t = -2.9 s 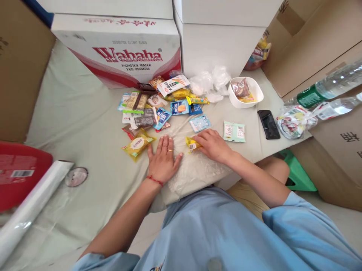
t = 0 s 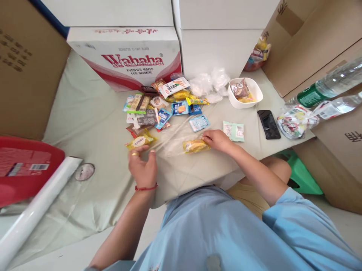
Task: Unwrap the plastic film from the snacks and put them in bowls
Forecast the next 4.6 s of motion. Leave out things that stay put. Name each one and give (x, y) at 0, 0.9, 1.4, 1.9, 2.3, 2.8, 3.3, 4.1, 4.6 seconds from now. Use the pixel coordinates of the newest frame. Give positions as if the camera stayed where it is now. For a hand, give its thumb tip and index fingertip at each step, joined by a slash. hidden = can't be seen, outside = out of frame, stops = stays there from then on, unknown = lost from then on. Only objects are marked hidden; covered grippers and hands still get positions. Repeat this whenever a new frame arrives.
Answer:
yellow snack packet: (195, 146) (194, 146) (189, 148) (190, 149) (199, 145) (195, 146) (192, 141) (251, 87) (248, 89)
clear plastic film sheet: (178, 147) (197, 143) (187, 148) (191, 150) (201, 145) (198, 146) (193, 140) (251, 87) (248, 89)
left hand: (151, 151)/(149, 148) (190, 154)/(197, 147) (170, 149)/(175, 151) (176, 151)/(172, 148) (190, 151)/(193, 147) (190, 156)/(197, 147) (160, 156)/(166, 152) (181, 145)/(186, 144) (180, 147)/(186, 145)
right hand: (203, 138)/(203, 141) (188, 129)/(187, 124) (194, 153)/(184, 153) (192, 156)/(186, 155) (199, 161)/(189, 161) (208, 142)/(206, 142) (172, 154)/(178, 146) (255, 82)/(258, 81) (251, 84)/(251, 87)

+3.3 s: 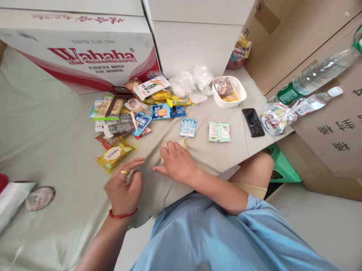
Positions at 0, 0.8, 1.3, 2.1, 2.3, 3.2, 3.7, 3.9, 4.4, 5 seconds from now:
yellow snack packet: (176, 148) (235, 86) (233, 89) stops
clear plastic film sheet: (178, 146) (235, 86) (233, 89) stops
clear plastic film sheet: (198, 98) (198, 98) (198, 98) (195, 97) (196, 98) (186, 152) (178, 151) (173, 146) (181, 138) (169, 150)
left hand: (140, 169)/(148, 163) (165, 152)/(171, 150) (165, 153)/(171, 151) (165, 152)/(170, 150) (164, 152)/(170, 150) (169, 169)/(170, 166) (165, 162)/(163, 161) (168, 160)/(165, 161) (153, 153)/(152, 153) (145, 142)/(154, 148)
right hand: (155, 164)/(162, 153) (239, 82)/(242, 80) (235, 84)/(235, 86) (198, 96)/(199, 93) (200, 100)/(199, 100) (197, 137)/(202, 137) (195, 132)/(200, 133) (181, 148)/(184, 141) (196, 141)/(198, 141) (201, 139)/(200, 141)

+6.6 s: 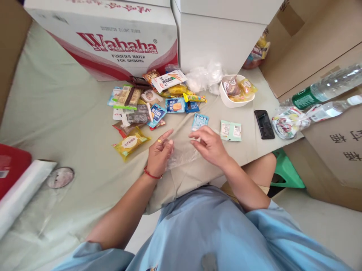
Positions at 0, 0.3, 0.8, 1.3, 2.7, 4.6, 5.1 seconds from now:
clear plastic film sheet: (184, 149) (188, 149) (179, 150) (188, 160) stops
green-edged wafer bar packet: (125, 96) (125, 96) (125, 96) (125, 96) (125, 96) hidden (182, 128)
left hand: (173, 140)/(172, 129) (167, 145)/(175, 136) (157, 144)/(152, 147) (180, 167)/(164, 144) (173, 160)/(174, 147) (169, 158)/(169, 145) (168, 158)/(164, 142)
right hand: (192, 140)/(189, 137) (172, 148)/(167, 148) (208, 166)/(201, 169) (203, 159)/(203, 143) (162, 111)/(163, 109) (109, 99)/(118, 94) (181, 112)/(188, 122)

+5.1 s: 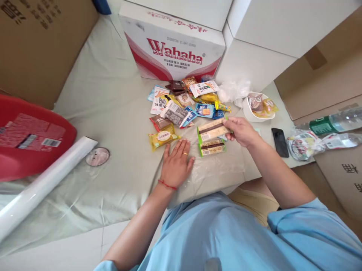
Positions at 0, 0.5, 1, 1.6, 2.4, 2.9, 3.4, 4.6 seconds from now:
clear plastic film sheet: (212, 164) (212, 164) (212, 164) (212, 164) (214, 142) (216, 142) (209, 146) (222, 144)
green-edged wafer bar packet: (212, 148) (212, 148) (212, 148) (217, 148) (217, 148) (216, 147) (211, 147) (219, 145)
green-edged wafer bar packet: (213, 132) (208, 146) (211, 144) (218, 145) (218, 145) (217, 144) (212, 144) (220, 143)
left hand: (192, 157)/(190, 141) (193, 156)/(191, 142) (194, 156)/(192, 142) (180, 179)/(192, 163) (195, 152)/(204, 144) (204, 153)/(210, 146) unknown
right hand: (218, 117)/(219, 127) (215, 153)/(207, 139) (215, 152)/(210, 140) (231, 172)/(226, 167) (211, 125)/(211, 120) (212, 134)/(209, 134) (212, 153)/(201, 151) (228, 138)/(228, 140)

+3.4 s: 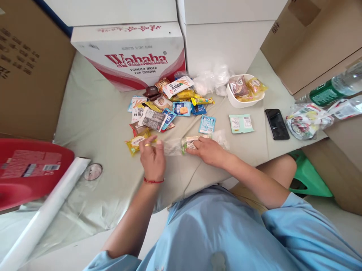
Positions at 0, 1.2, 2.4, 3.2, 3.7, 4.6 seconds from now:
clear plastic film sheet: (189, 145) (198, 141) (195, 140) (206, 146) (268, 72) (247, 86)
green-edged wafer bar packet: (193, 145) (196, 143) (195, 141) (207, 147) (268, 73) (247, 86)
green-edged wafer bar packet: (193, 142) (196, 140) (195, 138) (207, 145) (268, 71) (247, 85)
right hand: (196, 151)/(186, 151) (209, 133)/(209, 135) (195, 158)/(188, 147) (207, 143)/(207, 140) (270, 62)/(265, 61) unknown

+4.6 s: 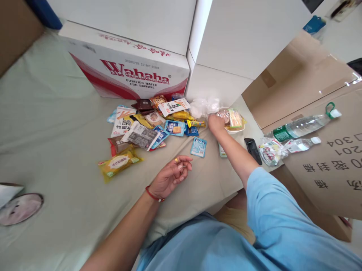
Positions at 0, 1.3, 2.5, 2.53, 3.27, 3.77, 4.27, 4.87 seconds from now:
clear plastic film sheet: hidden (200, 168) (199, 164) (199, 165) (197, 174) (199, 169) (197, 175) (200, 163)
left hand: (183, 166)/(191, 160) (198, 172)/(194, 171) (186, 162)/(182, 164) (186, 162)/(182, 164) (177, 158)/(171, 160) (183, 159)/(180, 163) (197, 171)/(190, 173) (171, 151)/(163, 157)

